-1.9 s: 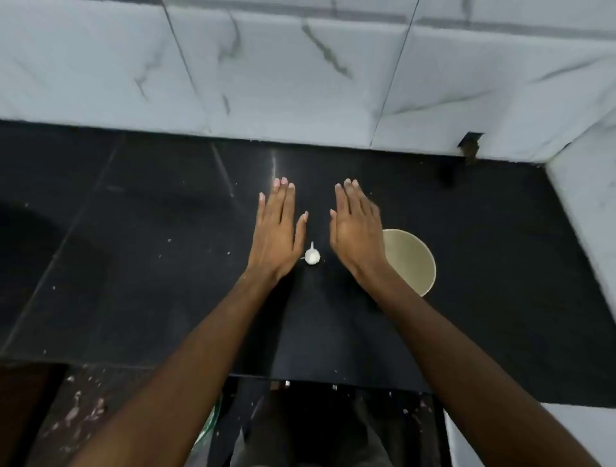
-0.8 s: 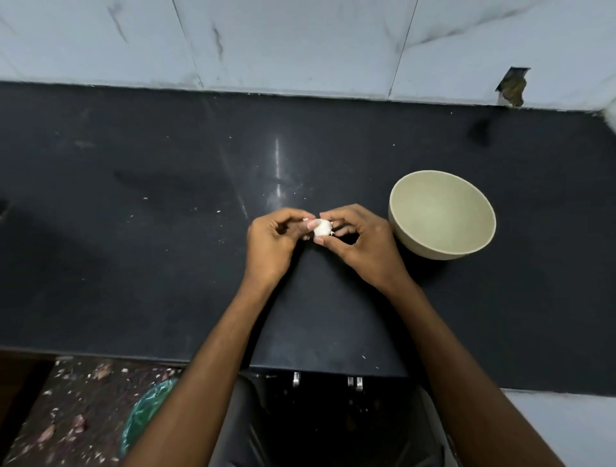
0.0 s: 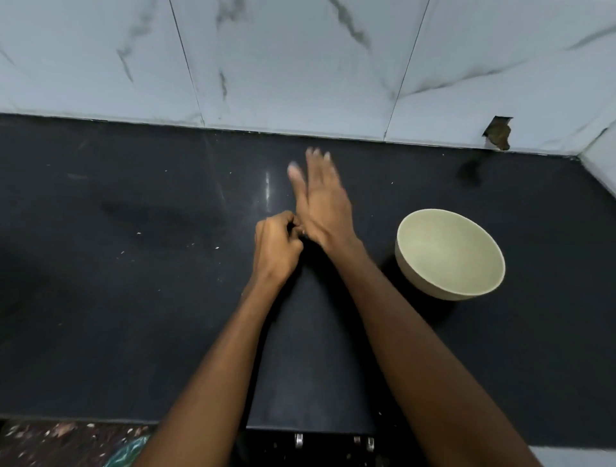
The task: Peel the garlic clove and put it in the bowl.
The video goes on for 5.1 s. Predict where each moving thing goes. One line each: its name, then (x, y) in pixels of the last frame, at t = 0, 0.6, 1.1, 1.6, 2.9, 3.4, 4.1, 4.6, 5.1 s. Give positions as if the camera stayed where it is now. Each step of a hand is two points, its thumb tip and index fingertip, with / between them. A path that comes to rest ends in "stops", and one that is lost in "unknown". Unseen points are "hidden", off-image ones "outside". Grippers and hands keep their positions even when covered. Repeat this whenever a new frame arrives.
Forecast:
white garlic bulb: hidden hidden (318, 227) (314, 224) (299, 211) (302, 213) (303, 220) (301, 220) (306, 217)
left hand: (291, 236)/(301, 238) (290, 235)/(300, 238) (298, 231)/(305, 234) (299, 224)/(303, 228) (306, 214)/(299, 215) (302, 212)/(303, 205) (291, 215)/(300, 208) (291, 224)/(298, 219) (282, 218)/(288, 204)
right hand: (295, 163)/(306, 156) (288, 160)/(301, 150) (309, 114)/(305, 107) (324, 138)/(308, 149) (307, 209)/(298, 211) (309, 212)/(300, 205) (311, 221)/(306, 208) (294, 218)/(294, 218) (311, 222)/(303, 211)

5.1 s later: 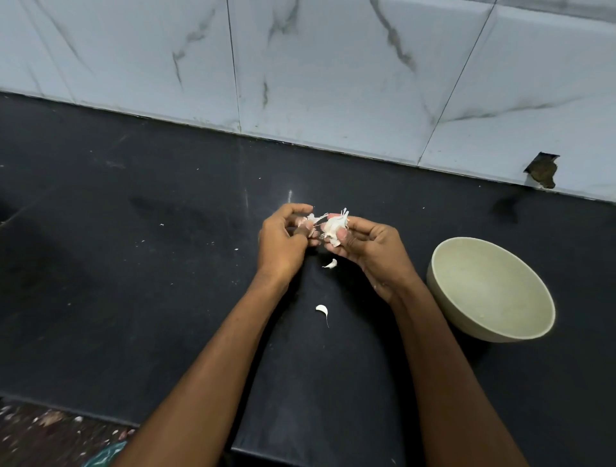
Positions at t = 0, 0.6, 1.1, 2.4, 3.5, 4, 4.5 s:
white garlic bulb: (333, 228) (330, 229) (333, 225) (336, 247) (346, 244) stops
left hand: (307, 227)/(314, 214) (318, 220)/(330, 220) (317, 218)/(321, 216) (320, 239)/(328, 239) (320, 244)/(324, 253) (319, 244)/(335, 244) (316, 247)/(323, 254)
right hand: (336, 235)/(329, 222) (325, 229)/(325, 226) (340, 227)/(332, 223) (369, 240)/(345, 225) (348, 110)/(353, 97) (352, 117)/(342, 125) (344, 142)/(331, 154)

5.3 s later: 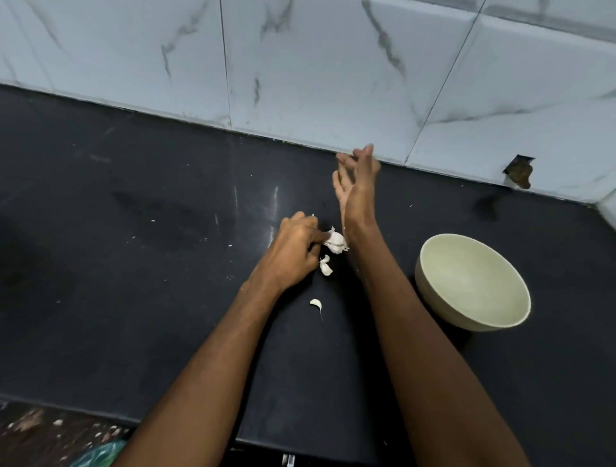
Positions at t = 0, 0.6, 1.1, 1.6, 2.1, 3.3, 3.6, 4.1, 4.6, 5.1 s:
white garlic bulb: (336, 242) (336, 240) (327, 239) (327, 231) (328, 239) (334, 236) (340, 229) (329, 227) (324, 220) (321, 218)
left hand: (312, 244)/(329, 240) (314, 239)/(330, 231) (317, 230)/(324, 228) (331, 231)/(328, 222) (313, 239)/(327, 228) (335, 240)/(330, 230) (321, 230)/(326, 222) (337, 237)/(320, 232) (323, 226)/(320, 219) (321, 227)/(320, 210)
right hand: (357, 152)/(346, 158) (344, 161)/(338, 163) (330, 242)/(329, 234) (336, 244)/(331, 229) (340, 246)/(335, 234) (340, 234)/(340, 228) (345, 232)/(343, 222) (334, 235)/(336, 225) (338, 226)/(335, 219) (333, 226)/(330, 216)

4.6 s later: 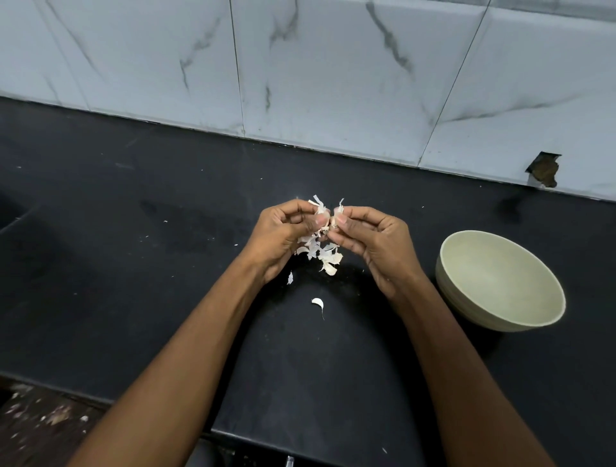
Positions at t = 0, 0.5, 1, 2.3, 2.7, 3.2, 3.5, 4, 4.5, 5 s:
white garlic bulb: (325, 218) (323, 216) (330, 222) (335, 219) (335, 219) (339, 213) (336, 216) (340, 212) (318, 210) (327, 231)
left hand: (325, 224)/(322, 217) (323, 225)/(323, 208) (329, 227)/(331, 210) (332, 215)/(327, 215) (329, 215)/(328, 216) (330, 211)/(329, 210) (340, 225)/(330, 218) (339, 219)/(336, 215) (329, 220)/(322, 210) (336, 233)/(316, 210)
right hand: (339, 223)/(337, 216) (335, 223)/(332, 214) (334, 230)/(336, 219) (333, 228)/(334, 221) (336, 226)/(333, 222) (341, 221)/(341, 217) (339, 224)/(337, 219) (343, 217)/(344, 213) (353, 213)/(348, 214) (329, 226)/(333, 221)

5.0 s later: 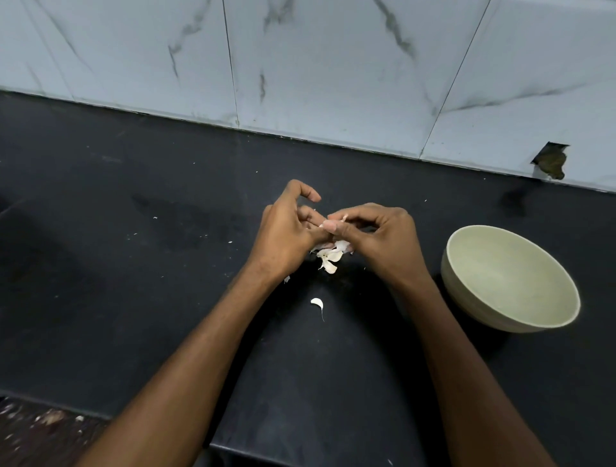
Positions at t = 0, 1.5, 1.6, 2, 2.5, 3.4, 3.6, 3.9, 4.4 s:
white garlic bulb: (326, 227) (331, 210) (330, 208) (326, 200) (326, 205) (315, 251) stops
left hand: (336, 229)/(315, 204) (328, 220)/(329, 218) (322, 218)/(328, 213) (318, 208)/(330, 204) (326, 210)/(325, 207) (280, 174)/(301, 200) (266, 175)/(283, 193) (312, 237)/(302, 228) (297, 239)/(294, 239)
right hand: (329, 222)/(333, 217) (340, 215)/(336, 212) (342, 212)/(336, 208) (351, 206)/(346, 200) (344, 218)/(342, 207) (348, 208)/(347, 207) (347, 217)/(340, 212) (342, 240)/(329, 226) (338, 234)/(330, 218)

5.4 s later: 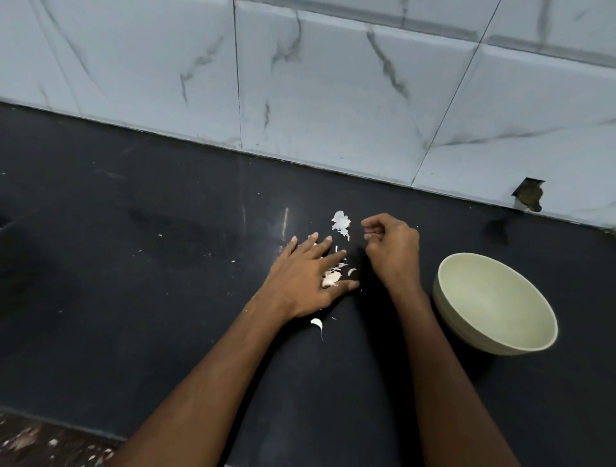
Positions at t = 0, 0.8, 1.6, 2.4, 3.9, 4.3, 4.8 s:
white garlic bulb: (332, 274) (272, 285) stops
curved garlic clove with a thin tail: (317, 323) (317, 323) hidden (277, 326) (272, 341) stops
slender garlic clove: hidden hidden hidden hidden (288, 290) (271, 318) (264, 339)
left hand: (355, 277)/(344, 247) (285, 276)/(283, 251) (265, 260)/(275, 251) (283, 332)/(277, 323) (266, 295)/(267, 287) (258, 287)/(254, 260) (265, 284)/(255, 262)
right hand: (375, 238)/(362, 225) (318, 276)/(316, 255) (303, 333)/(314, 318) (276, 305)/(281, 298) (292, 292)/(292, 290) (277, 322)/(281, 318) (264, 278)/(266, 268)

